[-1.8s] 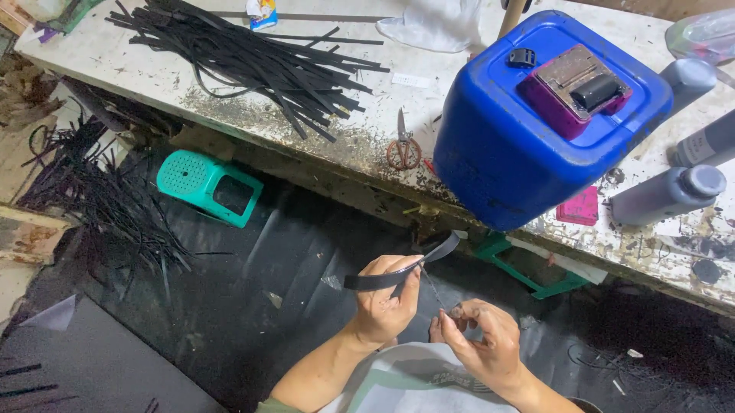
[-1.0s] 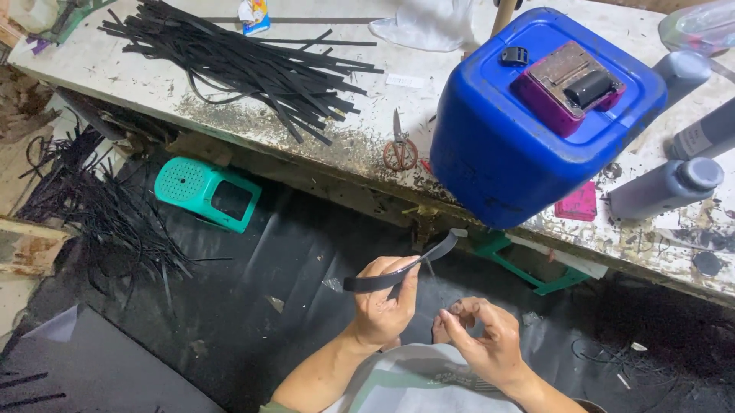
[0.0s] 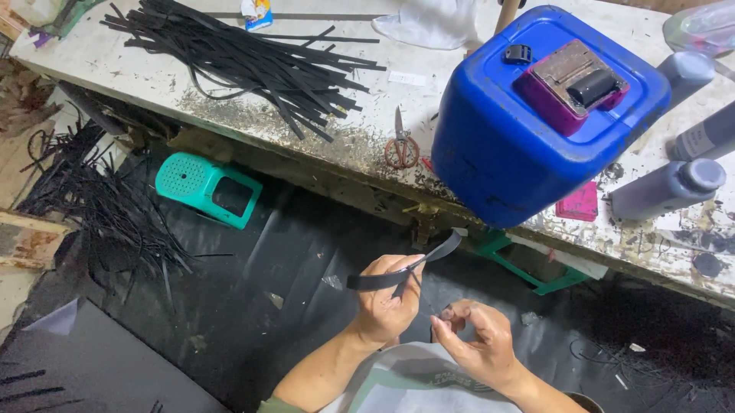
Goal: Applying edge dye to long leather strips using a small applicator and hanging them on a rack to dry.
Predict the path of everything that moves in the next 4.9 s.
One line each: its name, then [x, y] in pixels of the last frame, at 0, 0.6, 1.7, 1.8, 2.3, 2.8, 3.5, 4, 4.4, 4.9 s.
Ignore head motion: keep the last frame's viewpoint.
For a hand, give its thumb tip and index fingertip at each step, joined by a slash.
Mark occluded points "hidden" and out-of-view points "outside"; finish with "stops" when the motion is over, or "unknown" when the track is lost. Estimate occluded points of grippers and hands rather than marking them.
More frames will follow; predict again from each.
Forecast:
long black leather strip: [396, 276] [393, 276] [359, 297] [358, 297] [354, 296] [358, 288] [352, 284] [347, 287] [331, 295] [330, 299]
thin dye applicator stick: [427, 303] [466, 273] [479, 277] [477, 275] [465, 275] [416, 294] [435, 286] [431, 285] [406, 306] [392, 298]
left hand: [421, 266]/[419, 258] [416, 278]/[415, 273] [334, 308]/[341, 311] [336, 308]/[342, 308] [351, 304]/[351, 298] [368, 292]/[370, 286] [338, 293]/[340, 298] [344, 295]/[349, 285] stops
right hand: [434, 320]/[450, 327] [458, 281]/[459, 278] [468, 289]/[467, 291] [465, 287]/[465, 289] [451, 290]/[452, 289] [409, 302]/[412, 303] [431, 291]/[431, 290] [427, 291]/[427, 290] [408, 310]/[413, 309] [400, 325]/[409, 324]

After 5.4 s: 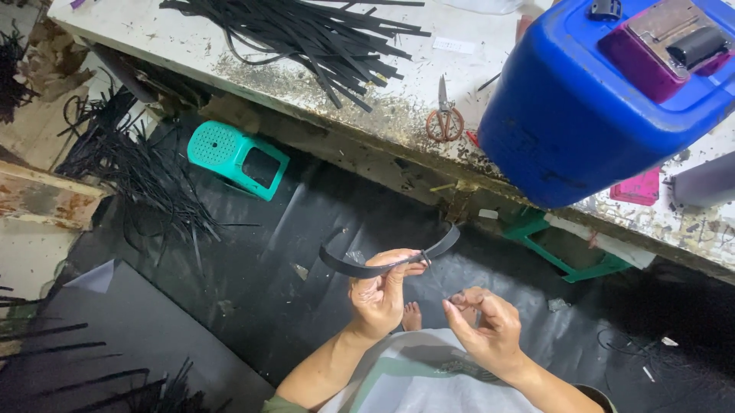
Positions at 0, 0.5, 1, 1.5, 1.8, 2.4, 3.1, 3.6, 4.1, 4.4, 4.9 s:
long black leather strip: [388, 267] [388, 269] [386, 269] [388, 267] [390, 266] [392, 260] [447, 249] [477, 240] [484, 242] [489, 243] [399, 290]
thin dye applicator stick: [436, 281] [438, 282] [417, 290] [434, 280] [439, 276] [440, 275] [618, 231] [637, 185] [623, 174] [630, 182] hidden
left hand: [406, 268]/[411, 255] [407, 269]/[411, 256] [402, 271]/[410, 256] [407, 267]/[412, 255] [407, 265]/[412, 253] [408, 260]/[415, 248] [455, 258]/[450, 262] [467, 245]/[463, 240] [476, 244]/[467, 238] [475, 246]/[474, 246] [393, 297]/[391, 297]
right hand: [448, 303]/[459, 304] [447, 306]/[459, 309] [427, 309]/[446, 316] [442, 301]/[456, 307] [446, 300]/[458, 305] [446, 300]/[460, 306] [590, 253]/[594, 258] [623, 198]/[621, 204] [614, 186]/[616, 192] [562, 235]/[562, 252] [461, 254]/[448, 271]

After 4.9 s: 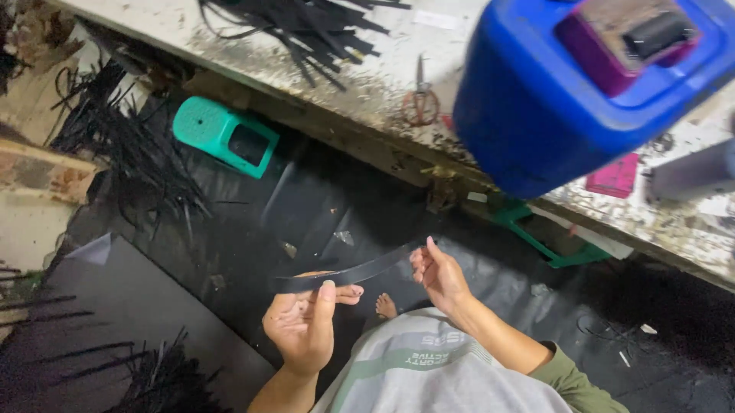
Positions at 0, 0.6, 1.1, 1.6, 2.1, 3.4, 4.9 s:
long black leather strip: [354, 274] [258, 321] [226, 321] [206, 235] [159, 153] outside outside
left hand: [329, 285]/[328, 285] [158, 359]/[153, 344] [98, 381]/[106, 372] [125, 277]/[131, 286] [86, 180]/[98, 185] outside outside
right hand: [428, 238]/[414, 255] [352, 217]/[353, 227] [332, 184]/[334, 190] [236, 140]/[241, 138] [170, 80]/[174, 76] outside outside

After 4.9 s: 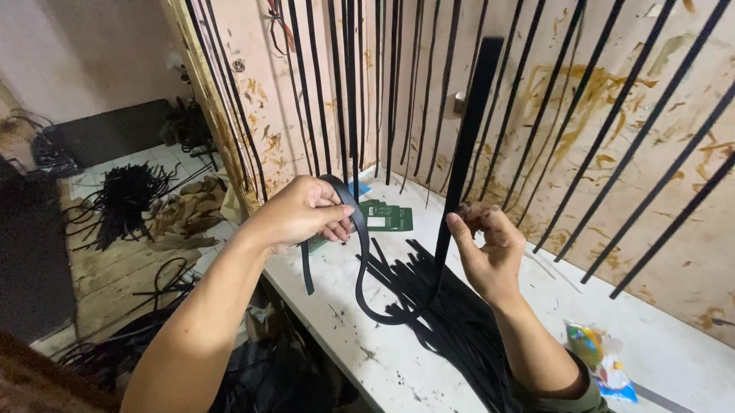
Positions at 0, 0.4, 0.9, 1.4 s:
long black leather strip: [404, 319] [389, 235] [369, 176] [362, 166]
left hand: [350, 211]/[351, 216] [320, 155]/[322, 165] [295, 180]/[295, 189] [294, 214]/[299, 222]
right hand: [450, 212]/[459, 216] [438, 81]/[449, 77] outside outside

